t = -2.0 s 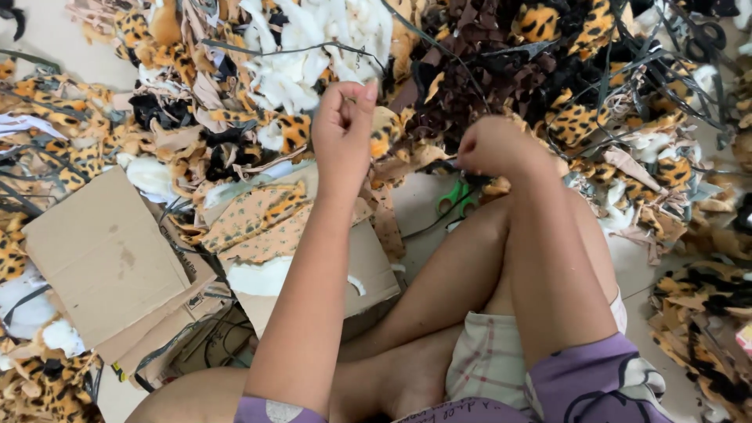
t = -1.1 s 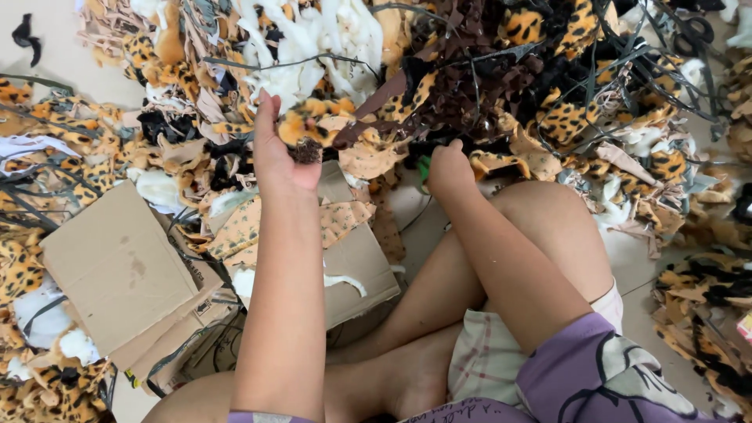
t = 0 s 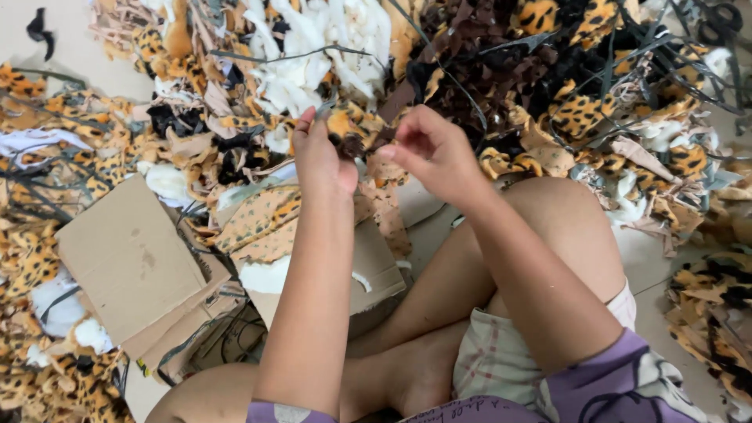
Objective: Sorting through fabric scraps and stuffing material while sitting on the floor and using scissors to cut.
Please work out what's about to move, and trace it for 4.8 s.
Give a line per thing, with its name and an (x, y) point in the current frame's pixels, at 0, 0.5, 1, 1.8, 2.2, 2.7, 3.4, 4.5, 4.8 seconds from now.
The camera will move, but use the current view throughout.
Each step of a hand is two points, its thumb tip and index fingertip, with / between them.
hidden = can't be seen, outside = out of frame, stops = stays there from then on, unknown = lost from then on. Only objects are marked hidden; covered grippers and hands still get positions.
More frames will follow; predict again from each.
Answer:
green-handled scissors: hidden hidden (439, 173) (427, 183) hidden hidden (428, 179) (469, 171) (519, 118)
leopard-print fabric strip: (350, 129) (385, 135) (349, 125) (350, 118) (359, 117) (354, 145) (383, 145) (351, 146) (353, 144)
left hand: (326, 110)/(313, 112) (382, 116)/(372, 106) (329, 102)/(327, 92) (322, 96)/(318, 81) (336, 95)/(333, 80) (321, 105)/(323, 92) (392, 175)/(388, 178) (335, 107)/(341, 98) (335, 97)/(341, 88)
right hand: (380, 150)/(396, 139) (402, 155)/(401, 138) (449, 181)/(454, 175) (429, 184)/(436, 183) (371, 166)/(392, 169) (419, 175)/(421, 173) (441, 178)/(444, 182) (474, 185)/(495, 172) (539, 150)/(547, 147)

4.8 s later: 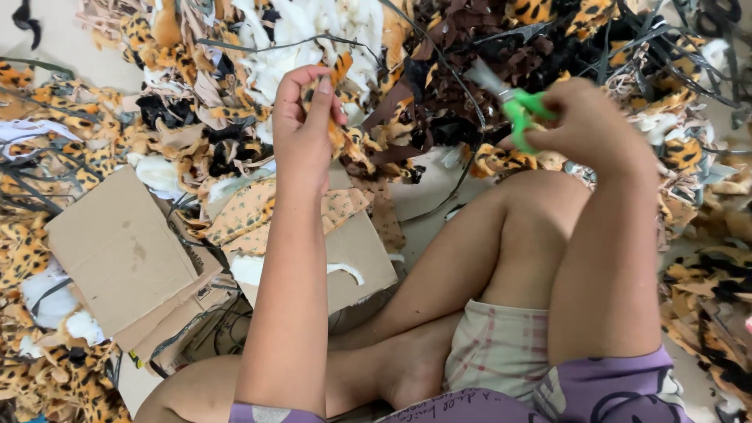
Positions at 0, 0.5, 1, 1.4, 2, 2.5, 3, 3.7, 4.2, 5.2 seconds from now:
green-handled scissors: (515, 106) (401, 170) (441, 166) (450, 159) (418, 163) (430, 141) (428, 139) (475, 79) (483, 146) hidden
leopard-print fabric strip: (344, 132) (358, 129) (355, 138) (361, 152) (331, 180) (363, 196) (377, 199) (384, 217) (341, 152) (353, 201)
dark brown fabric strip: (389, 103) (389, 103) (389, 103) (389, 103) (389, 103) (414, 127) (401, 129) (440, 73) (448, 66) hidden
left hand: (326, 83)/(332, 73) (348, 84)/(355, 75) (336, 79)/(340, 69) (334, 99)/(339, 85) (333, 212)/(309, 199) (350, 227)/(344, 214) (365, 236)/(361, 214) (373, 241)/(362, 237) (345, 185)/(338, 168) (346, 199)/(349, 180)
right hand: (534, 138)/(543, 136) (413, 200)/(434, 166) (462, 185)/(484, 162) (463, 178)/(481, 166) (423, 184)/(434, 178) (429, 159)/(443, 172) (426, 157)/(437, 168) (480, 98)/(466, 118) (504, 156)/(509, 159) (375, 182)/(346, 143)

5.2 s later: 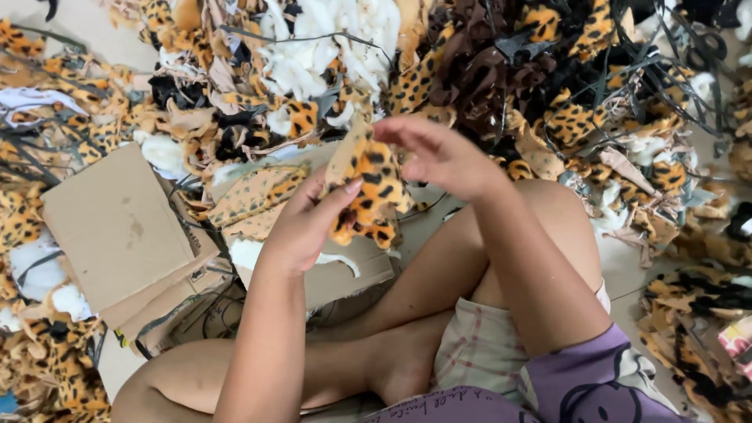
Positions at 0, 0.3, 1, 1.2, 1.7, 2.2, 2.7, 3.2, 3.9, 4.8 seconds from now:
green-handled scissors: hidden hidden (405, 187) (405, 187) (405, 187) (405, 187) (450, 172) (451, 155) (453, 116) (284, 244)
leopard-print fabric strip: (368, 186) (341, 206) (278, 203) (266, 206) (272, 181) (287, 195) (291, 189) (305, 188) (285, 194) (259, 203)
left hand: (362, 183)/(365, 166) (269, 200)/(290, 189) (225, 284)/(234, 279) (217, 275)/(225, 264) (223, 258)/(227, 247) (310, 232)/(282, 207) (311, 228)/(302, 218) (307, 231)/(297, 210) (288, 220)/(285, 214) (262, 229)/(246, 202)
right hand: (393, 168)/(365, 132) (365, 182)/(364, 178) (362, 123)/(348, 117) (360, 127)/(344, 132) (344, 134)/(346, 124) (312, 193)/(289, 185) (457, 171)/(473, 163) (466, 177)/(471, 161) (451, 154)/(479, 136) (300, 267)/(311, 255)

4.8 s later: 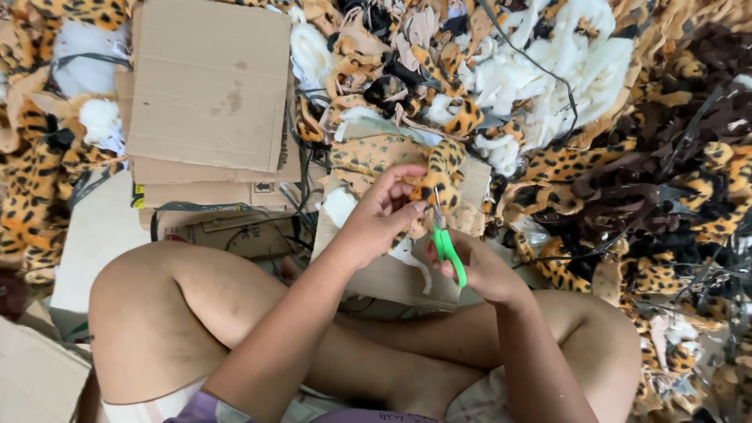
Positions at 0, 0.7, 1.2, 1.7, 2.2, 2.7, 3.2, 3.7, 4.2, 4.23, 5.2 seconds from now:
green-handled scissors: (443, 239) (456, 252) (453, 252) (452, 251) (460, 250) (457, 233) (434, 246) stops
leopard-print fabric strip: (437, 182) (443, 191) (448, 204) (449, 208) (437, 212) (405, 189) (428, 203) (477, 203) (464, 207) (463, 205) (448, 170)
curved leopard-print fabric piece: hidden hidden hidden hidden hidden hidden hidden (442, 248) (422, 248) stops
left hand: (420, 206)/(422, 171) (437, 226)/(443, 208) (440, 230)/(440, 226) (443, 234)/(442, 231) (446, 246)/(445, 242) (406, 183)/(402, 181) (425, 215)/(450, 181) (460, 256)/(454, 237) (431, 206)/(432, 182) (428, 201)/(429, 180) (402, 162)/(413, 144)
right hand: (435, 267)/(428, 254) (474, 280)/(434, 272) (465, 284)/(437, 277) (456, 285)/(439, 277) (479, 286)/(451, 279) (461, 256)/(470, 248) (462, 233)/(442, 233) (479, 221)/(487, 200) (504, 213)/(506, 202) (502, 211)/(501, 202) (492, 175)/(509, 170)

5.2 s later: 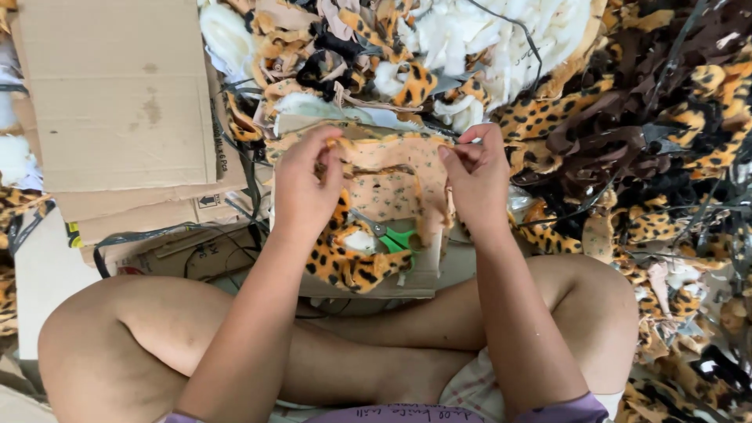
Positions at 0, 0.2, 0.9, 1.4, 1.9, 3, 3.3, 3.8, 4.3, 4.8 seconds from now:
green-handled scissors: (394, 239) (394, 239) (394, 239) (394, 239) (394, 239) (433, 225) (489, 216) (470, 257) stops
curved leopard-print fabric piece: (350, 261) (350, 261) (350, 261) (350, 261) (350, 261) (355, 301) (341, 325) (379, 339) (373, 295) (310, 357)
left hand: (338, 155)/(345, 134) (343, 139)/(345, 126) (305, 154)/(296, 143) (344, 157)/(365, 137) (347, 154)/(361, 136) (342, 247)/(341, 234) (333, 257)/(337, 233) (362, 266)/(371, 246) (347, 232)/(355, 244) (349, 237)/(349, 237)
right hand: (446, 150)/(464, 142) (447, 149)/(458, 145) (445, 150)/(439, 133) (443, 156)/(444, 131) (432, 157)/(441, 157) (416, 240)/(433, 226) (479, 222)/(496, 221) (459, 244)/(463, 230) (426, 238)/(433, 223) (318, 417)/(320, 355)

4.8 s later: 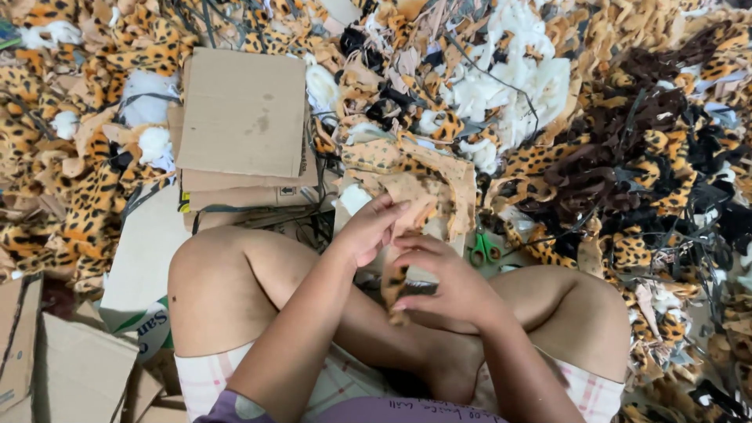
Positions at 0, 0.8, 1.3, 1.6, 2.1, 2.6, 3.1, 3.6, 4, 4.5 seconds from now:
curved leopard-print fabric piece: (405, 229) (449, 220) (441, 246) (425, 250) (435, 259) (439, 255) (434, 255) (430, 256) (429, 255) (435, 253)
left hand: (408, 205)/(405, 208) (392, 229)/(391, 226) (379, 208)/(372, 218) (380, 218)/(374, 215) (403, 273)/(410, 254) (407, 245)/(397, 249) (375, 248)/(361, 246) (380, 237)/(354, 245) (363, 207)/(365, 206) (379, 201)/(390, 186)
right hand: (389, 307)/(392, 266) (488, 219)/(492, 210) (450, 256)/(471, 211) (445, 265)/(457, 222) (450, 239)/(464, 231) (452, 227)/(461, 221) (461, 222)/(462, 203) (467, 216)/(477, 219) (467, 219)/(476, 216) (467, 216)/(470, 212)

